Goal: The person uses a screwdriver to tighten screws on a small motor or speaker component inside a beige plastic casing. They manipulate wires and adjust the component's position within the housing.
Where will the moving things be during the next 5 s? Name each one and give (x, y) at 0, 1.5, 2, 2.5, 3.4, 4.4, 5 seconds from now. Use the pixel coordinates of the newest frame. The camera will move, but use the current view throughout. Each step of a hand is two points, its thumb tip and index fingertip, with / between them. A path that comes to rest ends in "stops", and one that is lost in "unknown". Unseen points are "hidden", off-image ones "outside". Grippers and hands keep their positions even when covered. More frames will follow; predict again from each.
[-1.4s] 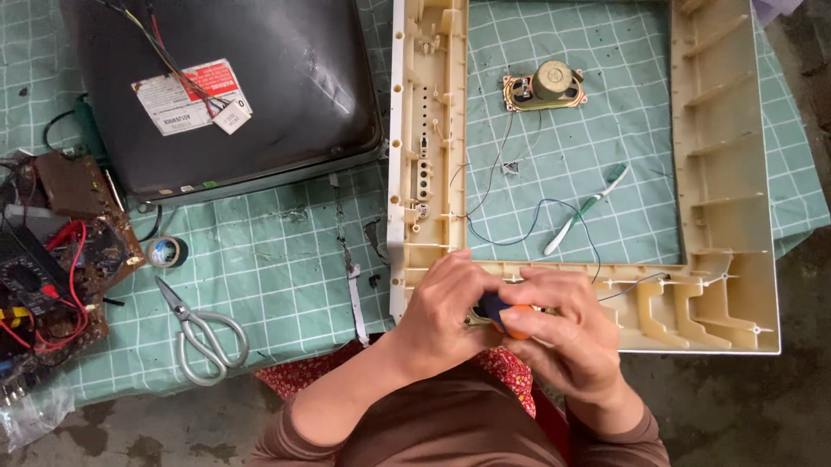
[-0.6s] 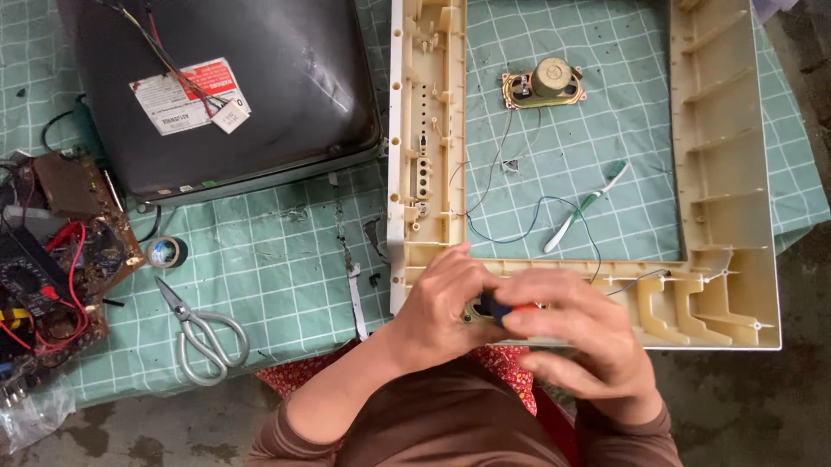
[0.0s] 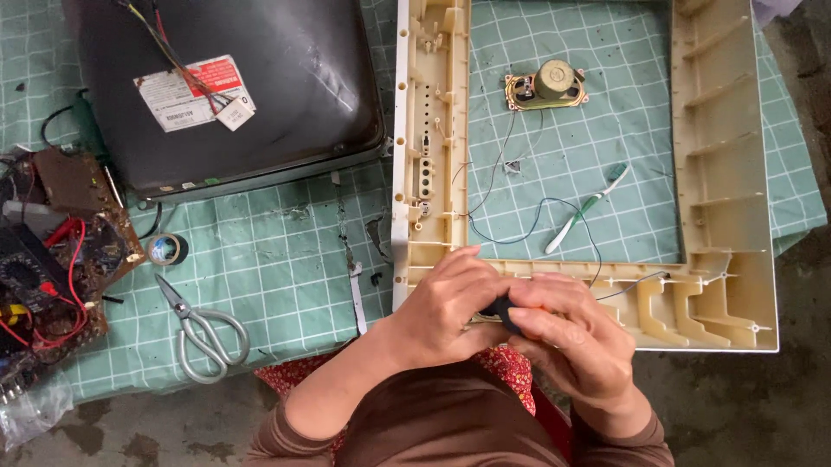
blue and orange screwdriver: (506, 313) (524, 317) (526, 320) (539, 325) (550, 315) (547, 311) (700, 294)
left hand: (516, 332)/(517, 285) (513, 326)/(507, 293) (515, 314)/(507, 283) (459, 322)/(455, 312) (450, 321)/(451, 318) (453, 325)/(451, 321) (457, 320)/(454, 318)
right hand: (515, 343)/(517, 315) (497, 320)/(492, 306) (497, 366)/(486, 349) (500, 331)/(488, 329) (521, 334)/(522, 300) (510, 321)/(525, 296) (729, 304)/(739, 271)

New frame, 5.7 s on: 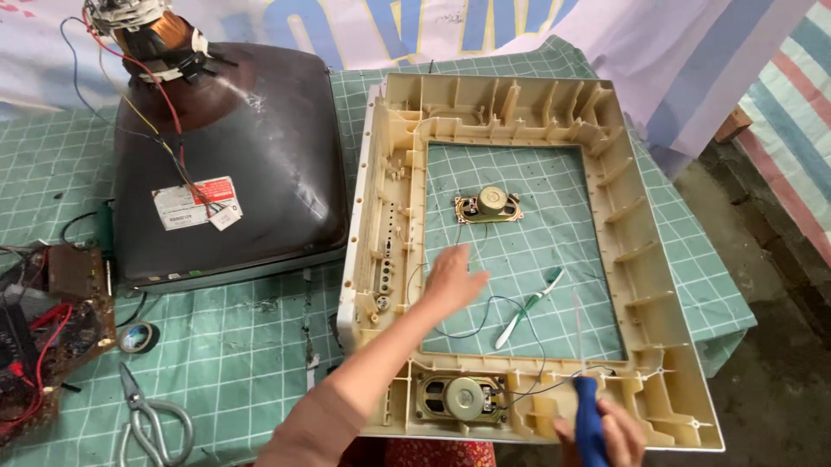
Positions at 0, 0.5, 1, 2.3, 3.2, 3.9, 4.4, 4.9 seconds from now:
blue and orange screwdriver: (586, 392) (566, 393) (565, 394) (557, 392) (553, 392) (554, 393) (570, 390) (571, 390)
thin blue speaker wire: (500, 297) (500, 297) (500, 297) (500, 297) (500, 297) (500, 297) (517, 310) (511, 303)
thin dark grey speaker wire: (449, 261) (462, 239) (486, 250) (493, 185) (522, 245) (492, 252) (521, 242) (521, 242)
left hand: (487, 277)/(467, 247) (467, 235)/(464, 251) (474, 204)/(478, 208) (478, 175)/(475, 205) (491, 289)/(477, 288) (450, 295)/(451, 301) (494, 304)/(506, 297) (487, 278)/(493, 279)
right hand: (557, 418)/(612, 421) (539, 428)/(590, 424) (538, 428)/(590, 421) (533, 428)/(581, 419) (531, 428)/(578, 418) (531, 427)/(575, 418) (541, 422)/(585, 426) (541, 424)/(588, 429)

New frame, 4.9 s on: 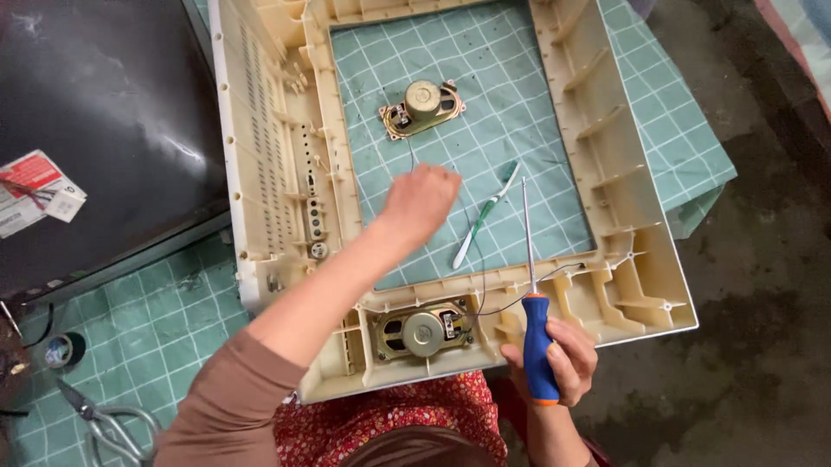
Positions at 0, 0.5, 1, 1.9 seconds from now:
blue and orange screwdriver: (535, 311) (584, 331) (613, 340) (672, 381)
thin blue speaker wire: (467, 217) (508, 215) (493, 205) (580, 228)
left hand: (436, 194)/(444, 193) (510, 264)/(484, 226) (540, 296)/(501, 284) (578, 245)/(586, 214)
right hand: (507, 351)/(554, 353) (556, 380)/(619, 384) (583, 387)/(652, 396) (642, 429)/(726, 459)

